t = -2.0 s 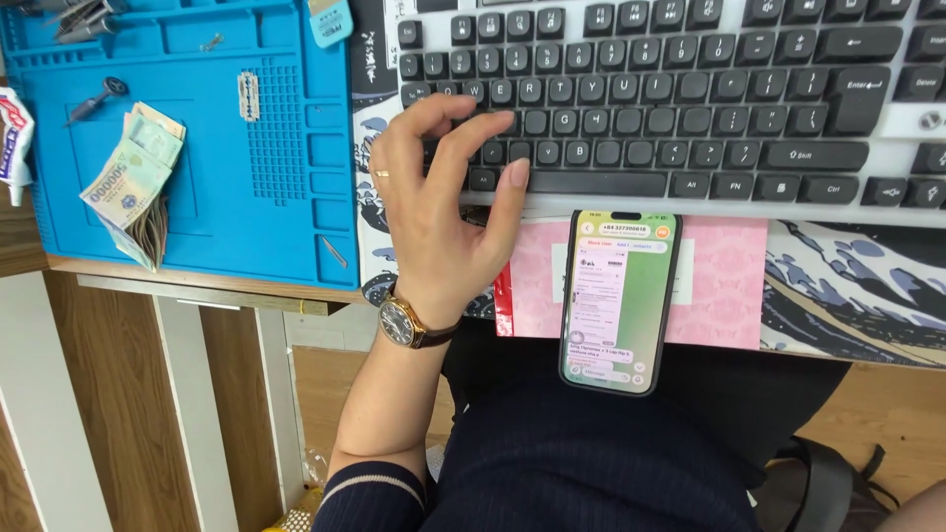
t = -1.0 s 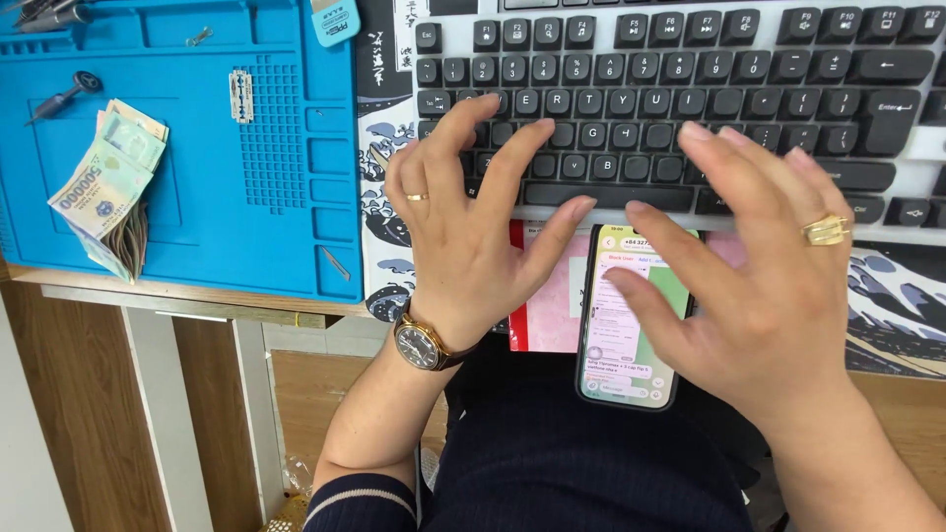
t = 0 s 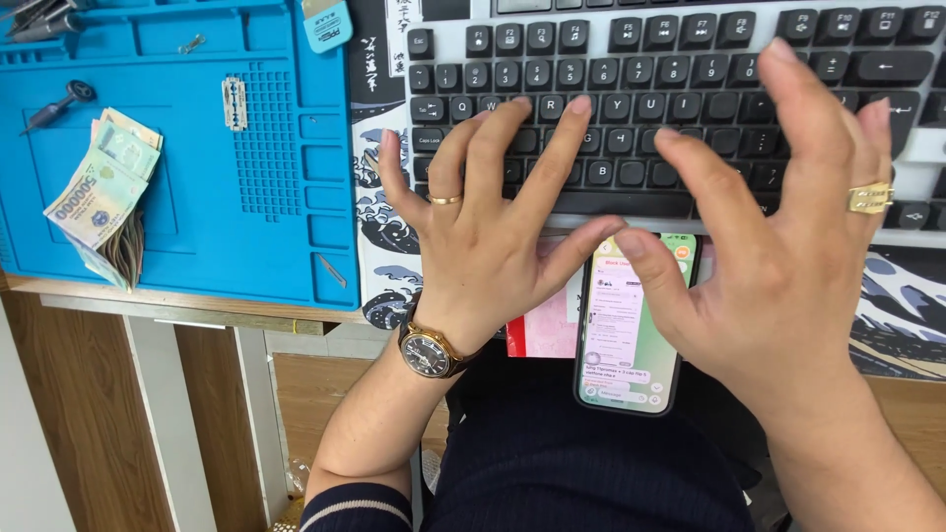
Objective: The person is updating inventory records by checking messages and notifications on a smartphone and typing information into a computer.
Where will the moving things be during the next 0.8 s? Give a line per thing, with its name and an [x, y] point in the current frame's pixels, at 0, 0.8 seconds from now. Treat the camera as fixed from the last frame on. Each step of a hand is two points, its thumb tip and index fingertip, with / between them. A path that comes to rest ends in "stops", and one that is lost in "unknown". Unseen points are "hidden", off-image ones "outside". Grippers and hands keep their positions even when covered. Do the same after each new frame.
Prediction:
left hand: [619, 221]/[574, 107] [585, 200]/[546, 137]
right hand: [616, 228]/[670, 139] [665, 217]/[712, 140]

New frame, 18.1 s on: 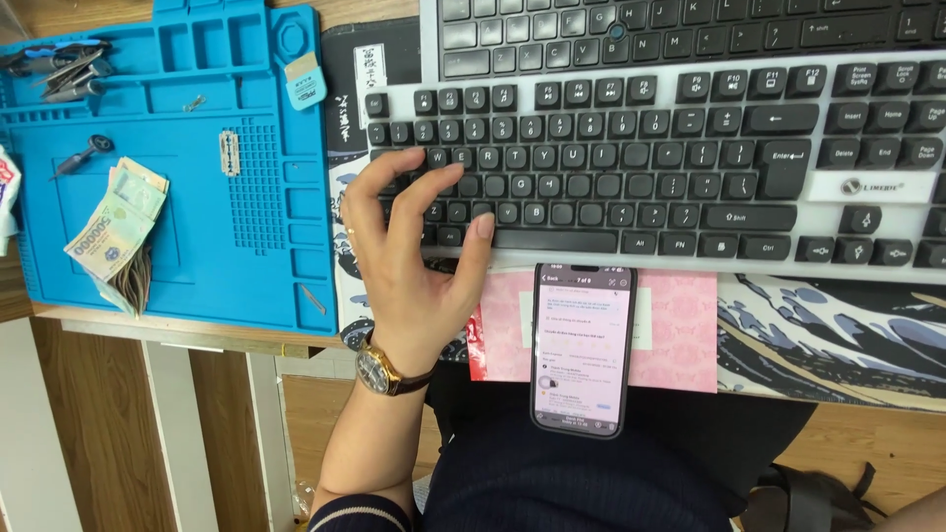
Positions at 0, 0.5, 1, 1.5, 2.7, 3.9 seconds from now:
left hand: [480, 213]/[456, 173] [465, 270]/[442, 229] [462, 339]/[444, 305] [488, 351]/[499, 286] [488, 314]/[506, 273] [485, 309]/[503, 273]

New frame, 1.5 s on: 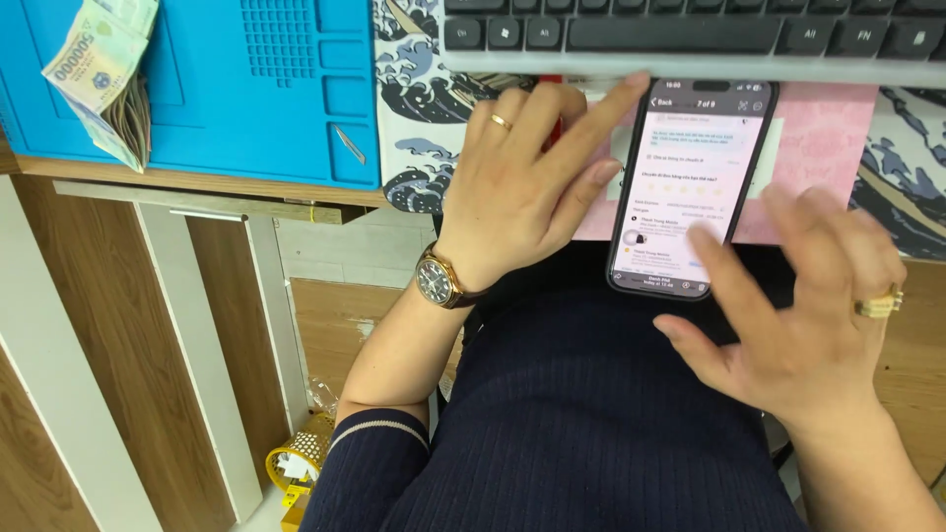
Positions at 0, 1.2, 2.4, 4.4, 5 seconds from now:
left hand: [610, 161]/[630, 77] [602, 126]/[635, 65] [596, 122]/[628, 68] [577, 169]/[584, 112] [574, 138]/[613, 89]
right hand: [665, 323]/[699, 239] [703, 236]/[770, 167] [713, 222]/[734, 178] [716, 229]/[733, 195] [680, 277]/[701, 172]

